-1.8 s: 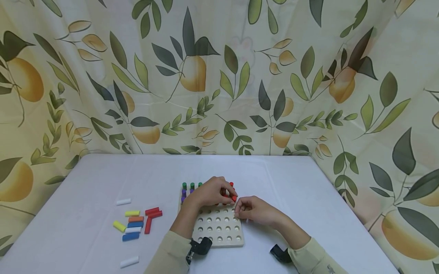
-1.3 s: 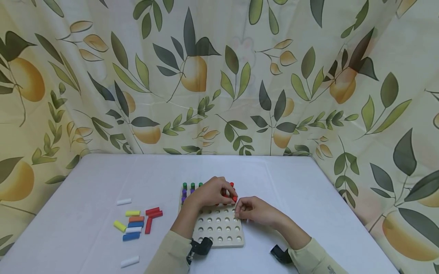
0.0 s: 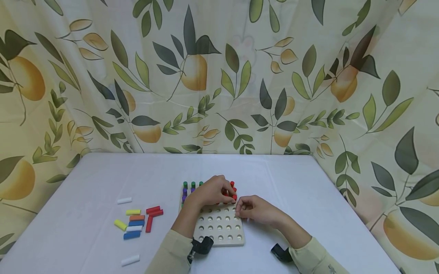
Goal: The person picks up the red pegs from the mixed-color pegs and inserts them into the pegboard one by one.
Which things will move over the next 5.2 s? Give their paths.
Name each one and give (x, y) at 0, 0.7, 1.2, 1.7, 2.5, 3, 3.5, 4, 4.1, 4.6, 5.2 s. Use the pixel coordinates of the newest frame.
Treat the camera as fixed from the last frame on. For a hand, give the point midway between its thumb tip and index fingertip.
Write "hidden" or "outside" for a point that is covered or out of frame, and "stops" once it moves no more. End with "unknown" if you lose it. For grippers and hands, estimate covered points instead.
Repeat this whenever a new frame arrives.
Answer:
left hand: (242, 199) (242, 200) (242, 200) (241, 198) (228, 197) (218, 196) (205, 195) (185, 192) (182, 193) (165, 201) (164, 207)

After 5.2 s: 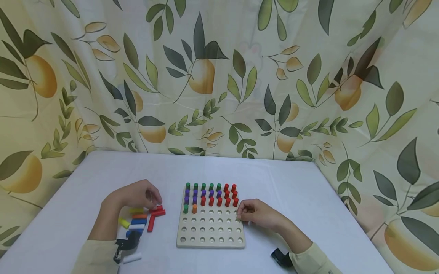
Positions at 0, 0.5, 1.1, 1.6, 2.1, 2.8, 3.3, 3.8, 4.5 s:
red wooden peg: (156, 209) (157, 204) (158, 203) (159, 197) (157, 194) (159, 192) (163, 189) (168, 188) (177, 188)
left hand: (167, 207) (166, 206) (168, 205) (168, 200) (166, 197) (168, 195) (173, 192) (178, 192) (187, 191)

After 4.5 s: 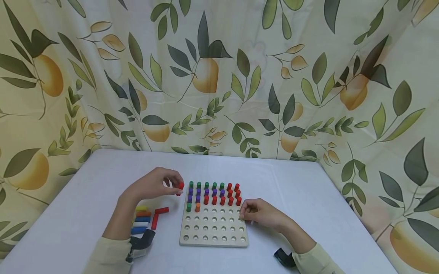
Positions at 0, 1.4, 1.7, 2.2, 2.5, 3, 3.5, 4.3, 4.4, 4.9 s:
red wooden peg: (180, 186) (197, 195) (201, 197) (206, 199) (208, 198) (210, 200) (207, 204) stops
left hand: (191, 190) (208, 199) (211, 200) (214, 202) (217, 203) (219, 203) (216, 207) stops

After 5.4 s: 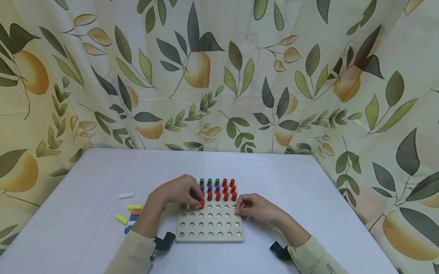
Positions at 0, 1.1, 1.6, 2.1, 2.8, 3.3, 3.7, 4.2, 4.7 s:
left hand: (210, 205) (209, 205) (209, 205) (210, 205) (205, 200) (201, 197) (193, 195) (182, 196) (172, 204)

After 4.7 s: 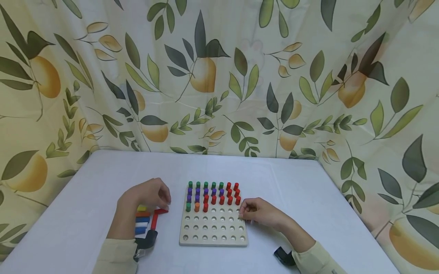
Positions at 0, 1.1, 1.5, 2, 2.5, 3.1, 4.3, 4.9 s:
red wooden peg: (161, 211) (165, 204) (165, 202) (164, 201) (167, 195) (166, 193) (173, 188) (181, 186)
left hand: (176, 206) (174, 208) (174, 206) (174, 205) (177, 198) (177, 197) (183, 191) (191, 189)

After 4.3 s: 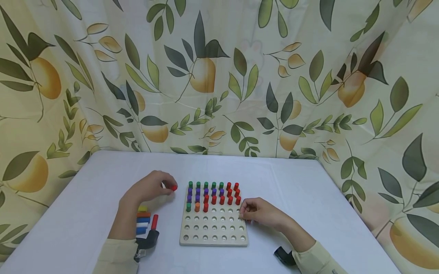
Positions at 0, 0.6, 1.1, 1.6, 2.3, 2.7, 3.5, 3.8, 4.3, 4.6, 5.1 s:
red wooden peg: (174, 188) (181, 186) (187, 187) (193, 189) (201, 192) (207, 194) (216, 197) (215, 200) (215, 202) stops
left hand: (183, 192) (191, 189) (197, 190) (203, 191) (211, 195) (217, 197) (225, 200) (225, 203) (224, 205) stops

